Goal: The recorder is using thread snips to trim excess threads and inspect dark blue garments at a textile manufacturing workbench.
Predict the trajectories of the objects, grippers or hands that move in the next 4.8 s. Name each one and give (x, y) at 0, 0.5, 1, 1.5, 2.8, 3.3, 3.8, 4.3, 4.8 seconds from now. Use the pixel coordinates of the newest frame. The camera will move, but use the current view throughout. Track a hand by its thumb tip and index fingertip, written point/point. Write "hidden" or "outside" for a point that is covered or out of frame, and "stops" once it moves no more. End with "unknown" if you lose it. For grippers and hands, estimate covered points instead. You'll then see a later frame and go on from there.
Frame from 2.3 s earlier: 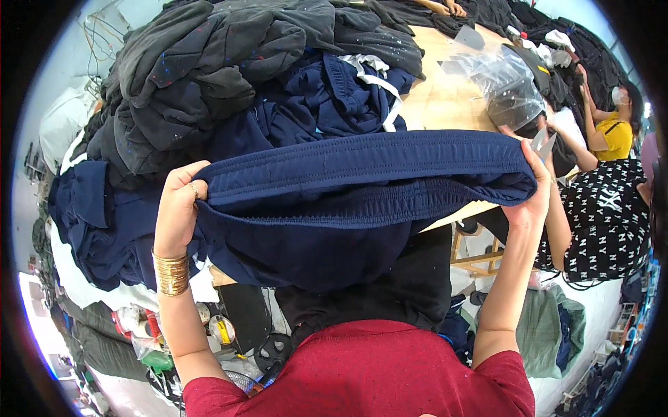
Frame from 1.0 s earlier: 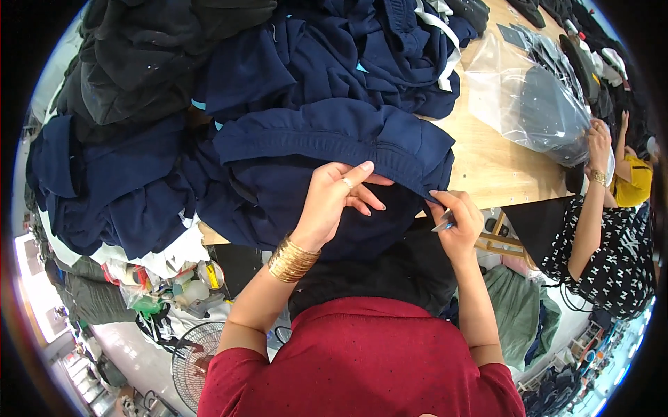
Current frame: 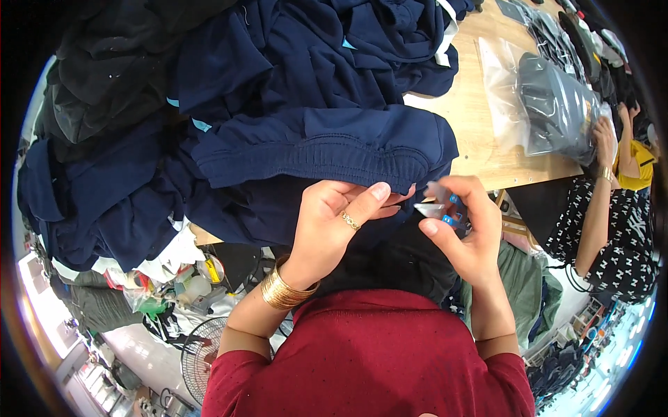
navy blue sweatpants: (318, 167) (323, 168) (328, 168) hidden (307, 174) (313, 177) (311, 188) (319, 181) (377, 195)
blue-handled thread snips: (440, 208) (429, 207) (429, 207) (429, 208) (422, 210) (408, 184) (420, 241) (447, 232) (614, 132)
right hand: (420, 216)/(437, 193) (413, 217)/(432, 199) (413, 215)/(431, 201) (413, 216)/(432, 201) (418, 192)/(415, 185) (413, 183)/(399, 155) (408, 221)/(403, 206) (430, 213)/(430, 201) (592, 121)/(590, 116)

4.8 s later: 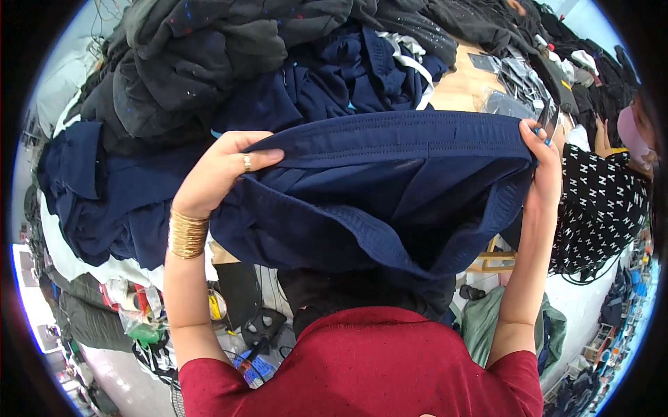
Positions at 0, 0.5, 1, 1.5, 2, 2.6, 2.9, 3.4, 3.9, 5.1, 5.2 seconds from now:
navy blue sweatpants: (371, 193) (382, 194) (399, 248) (392, 238) (351, 275) (420, 314) (454, 325) (483, 279) (489, 293) (472, 290) (454, 278)
blue-handled thread snips: (546, 125) (551, 128) (428, 162) stops
left hand: (281, 152)/(291, 149) (263, 146)/(276, 146) (353, 296)/(363, 279) (371, 302)/(378, 236) (198, 328)/(224, 143) (510, 375)/(539, 369) (525, 397)/(550, 379) (450, 309)/(470, 264) (438, 271)/(443, 262) (420, 256)/(426, 247) (408, 269)/(411, 261)
right hand: (523, 124)/(522, 122) (528, 126)/(526, 124) (423, 171)/(430, 155) (362, 254)/(351, 238) (429, 292)/(430, 278) (399, 259)/(391, 245) (440, 273)/(433, 259) (489, 275)/(503, 249) (538, 321)/(534, 312) (551, 311)/(556, 308) (521, 302)/(523, 300)

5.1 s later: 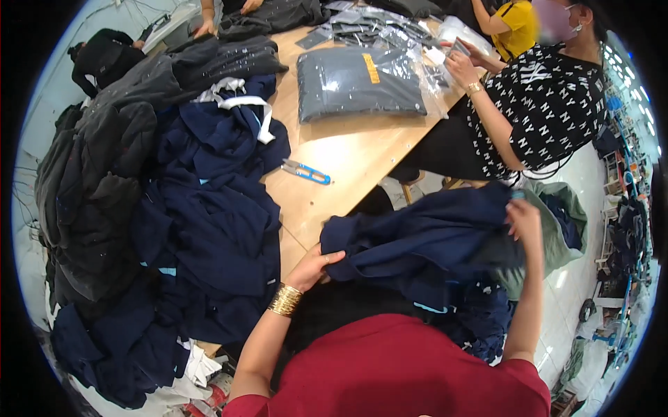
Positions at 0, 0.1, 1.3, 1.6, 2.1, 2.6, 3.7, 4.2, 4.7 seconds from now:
navy blue sweatpants: (423, 245) (402, 245) (424, 243) (452, 228) (430, 206) (450, 184) (269, 219) (250, 234) (251, 217)
left hand: (345, 252)/(351, 238) (349, 268)/(351, 257) (437, 272)/(438, 270) (499, 315)/(484, 307) (343, 173)/(361, 164) (435, 202)/(432, 166) (127, 305)/(126, 292) (184, 332)/(189, 328) (175, 246)/(143, 218)
right hand: (529, 201)/(533, 193) (494, 214)/(495, 209) (395, 247)/(385, 237) (447, 243)/(439, 227) (547, 208)/(546, 199) (468, 177)/(458, 153) outside (206, 156)/(200, 151) (327, 180)/(328, 157)

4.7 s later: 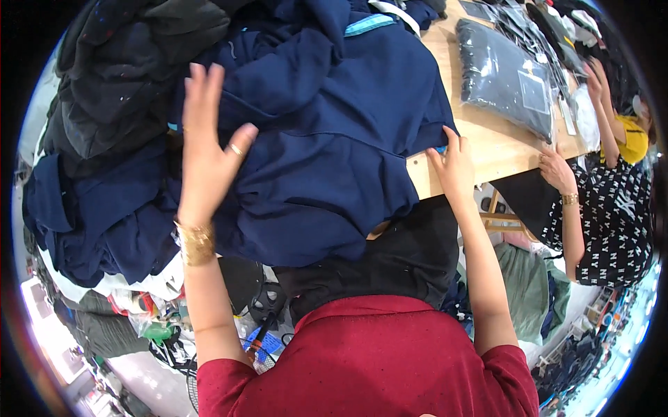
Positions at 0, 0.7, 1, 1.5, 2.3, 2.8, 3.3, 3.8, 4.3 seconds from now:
navy blue sweatpants: (329, 146) (329, 146) (329, 146) (349, 135) (326, 146) (338, 163) (311, 181) (296, 181) (297, 169)
blue-handled thread snips: (438, 151) (468, 169) (477, 178) (488, 210) (501, 167) (489, 176) (372, 184) (407, 118) (397, 81)
left hand: (249, 127)/(227, 71) (332, 160)/(347, 150) (398, 176)/(400, 158) (370, 222)/(364, 217) (163, 122)/(165, 116) (318, 205)/(306, 178) (244, 186)/(250, 185) (224, 142)/(241, 143) (184, 99)/(207, 83)
right hand: (435, 150)/(449, 131) (455, 177)/(468, 167) (467, 194)/(472, 189) (471, 226)/(468, 212) (476, 186)/(470, 162) (460, 176)/(458, 169) (372, 182)/(361, 157) (392, 123)/(393, 119) (393, 85)/(382, 90)

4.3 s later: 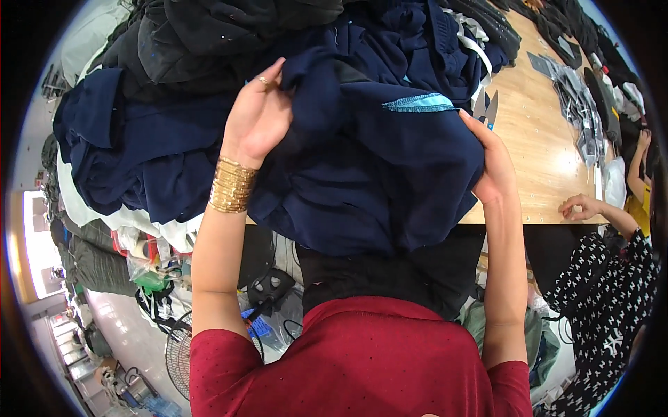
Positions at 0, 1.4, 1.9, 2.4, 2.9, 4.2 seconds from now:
navy blue sweatpants: (365, 162) (351, 191) (347, 191) (344, 196) (344, 197) (362, 195)
blue-handled thread snips: (484, 113) (418, 177) (414, 183) (404, 179) (404, 177) (448, 151)
left hand: (278, 64)/(302, 58) (380, 147)/(369, 163) (382, 138)/(366, 160) (395, 140)/(361, 165) (395, 139)/(369, 164) (369, 160)/(367, 169)
right hand: (465, 114)/(454, 115) (403, 186)/(421, 170) (402, 190)/(423, 173) (403, 187)/(418, 169) (403, 187)/(418, 167) (426, 162)/(417, 137)

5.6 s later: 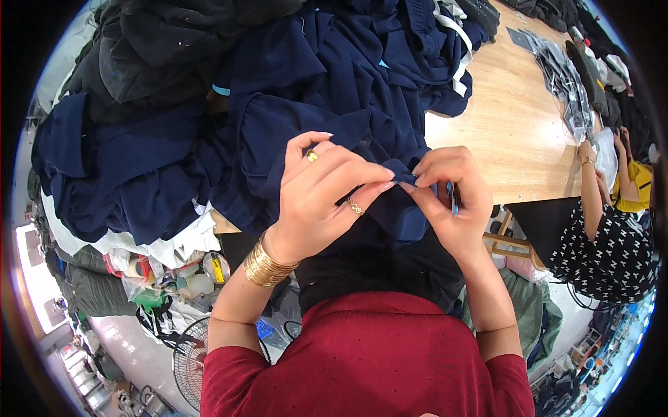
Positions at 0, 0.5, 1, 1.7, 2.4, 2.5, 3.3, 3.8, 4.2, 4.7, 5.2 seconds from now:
navy blue sweatpants: (376, 198) (377, 190) (361, 210) (363, 213) (366, 212) (367, 190) (358, 208) (349, 204) stops
blue-handled thread snips: (449, 196) (453, 210) (430, 186) (422, 188) (437, 187) (458, 159) (462, 152) (421, 201) (410, 194) stops
left hand: (378, 184)/(381, 178) (384, 193)/(387, 179) (381, 182)/(387, 172) (384, 189)/(390, 177) (378, 182)/(385, 169) (346, 160)/(350, 143) (362, 188)/(362, 182) (365, 176)/(365, 178) (366, 172)/(366, 181) (365, 171)/(369, 174) (365, 171)/(372, 174)
right hand: (412, 186)/(425, 179) (413, 194)/(426, 190) (407, 204)/(434, 169) (409, 198)/(433, 178) (404, 189)/(413, 170) (417, 171)/(422, 167) (428, 158)/(429, 152) (388, 219)/(415, 171) (392, 206)/(415, 180) (393, 201)/(416, 177) (392, 200)/(415, 178)

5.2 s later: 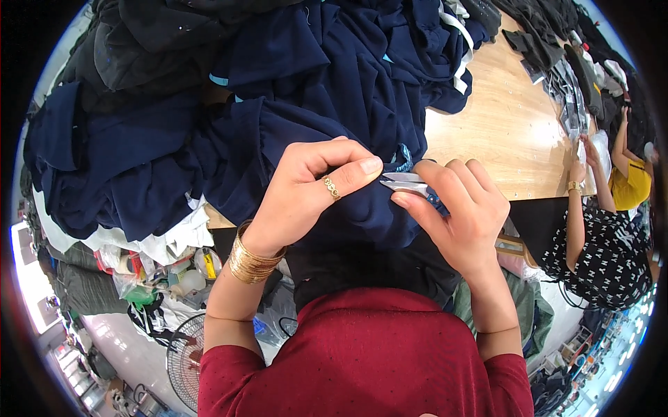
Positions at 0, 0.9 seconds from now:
navy blue sweatpants: (355, 203) (366, 177)
blue-handled thread snips: (412, 186) (474, 134)
left hand: (372, 166)/(377, 169) (346, 126)/(347, 102)
right hand: (397, 196)/(421, 174) (440, 155)/(446, 143)

